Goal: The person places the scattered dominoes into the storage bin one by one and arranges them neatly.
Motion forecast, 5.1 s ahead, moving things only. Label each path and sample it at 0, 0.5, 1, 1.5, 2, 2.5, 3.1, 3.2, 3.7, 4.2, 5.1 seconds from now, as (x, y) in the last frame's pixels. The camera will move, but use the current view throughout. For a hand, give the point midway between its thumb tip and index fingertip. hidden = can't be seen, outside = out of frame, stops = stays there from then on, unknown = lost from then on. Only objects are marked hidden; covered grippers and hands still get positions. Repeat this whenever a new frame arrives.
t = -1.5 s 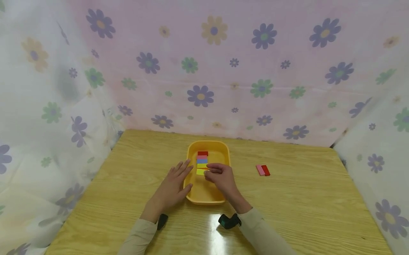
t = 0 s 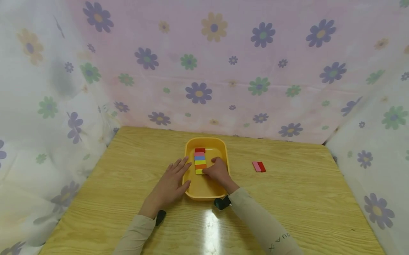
right hand: (203, 167) (202, 168) (201, 168) (202, 168) (202, 166) (208, 154) (256, 157) (261, 161) (265, 167) (260, 166) (261, 166)

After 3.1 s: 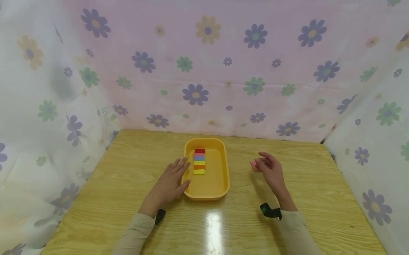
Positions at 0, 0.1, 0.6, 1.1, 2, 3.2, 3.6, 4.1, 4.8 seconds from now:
red domino: (260, 166) (260, 166) (260, 166) (260, 166) (261, 166) (261, 162) (262, 160) (259, 160) (241, 170)
right hand: (253, 156) (259, 160) (263, 166) (257, 166) (259, 166) (258, 164) (259, 163) (256, 163) (239, 170)

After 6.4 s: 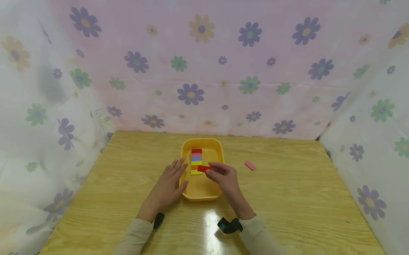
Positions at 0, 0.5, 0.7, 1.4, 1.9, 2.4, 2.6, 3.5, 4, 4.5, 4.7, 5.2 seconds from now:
red domino: (204, 169) (200, 169) (199, 169) (199, 180) (198, 178) stops
right hand: (204, 167) (199, 166) (198, 167) (201, 172) (200, 171) (199, 171) (199, 170) (199, 170) (201, 166) (206, 157) (219, 156) (244, 161)

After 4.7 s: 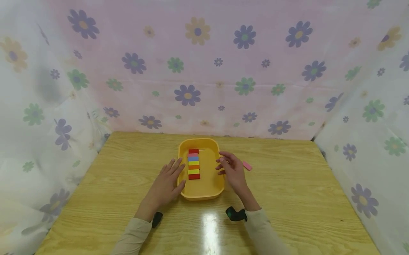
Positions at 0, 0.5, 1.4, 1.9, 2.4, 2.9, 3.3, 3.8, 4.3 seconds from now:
pink domino: (247, 166) (247, 165) (247, 165) (246, 165) (249, 164) (248, 161) (246, 165) (237, 169) (230, 174)
right hand: (215, 156) (240, 161) (245, 166) (244, 168) (246, 165) (246, 164) (243, 165) (236, 169) (228, 174)

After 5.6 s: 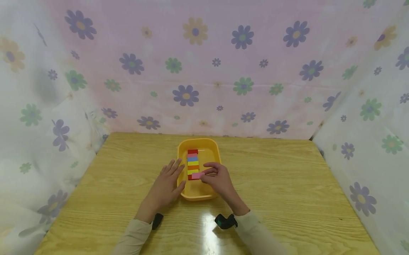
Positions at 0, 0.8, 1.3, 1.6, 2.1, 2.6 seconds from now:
pink domino: (198, 176) (194, 183) stops

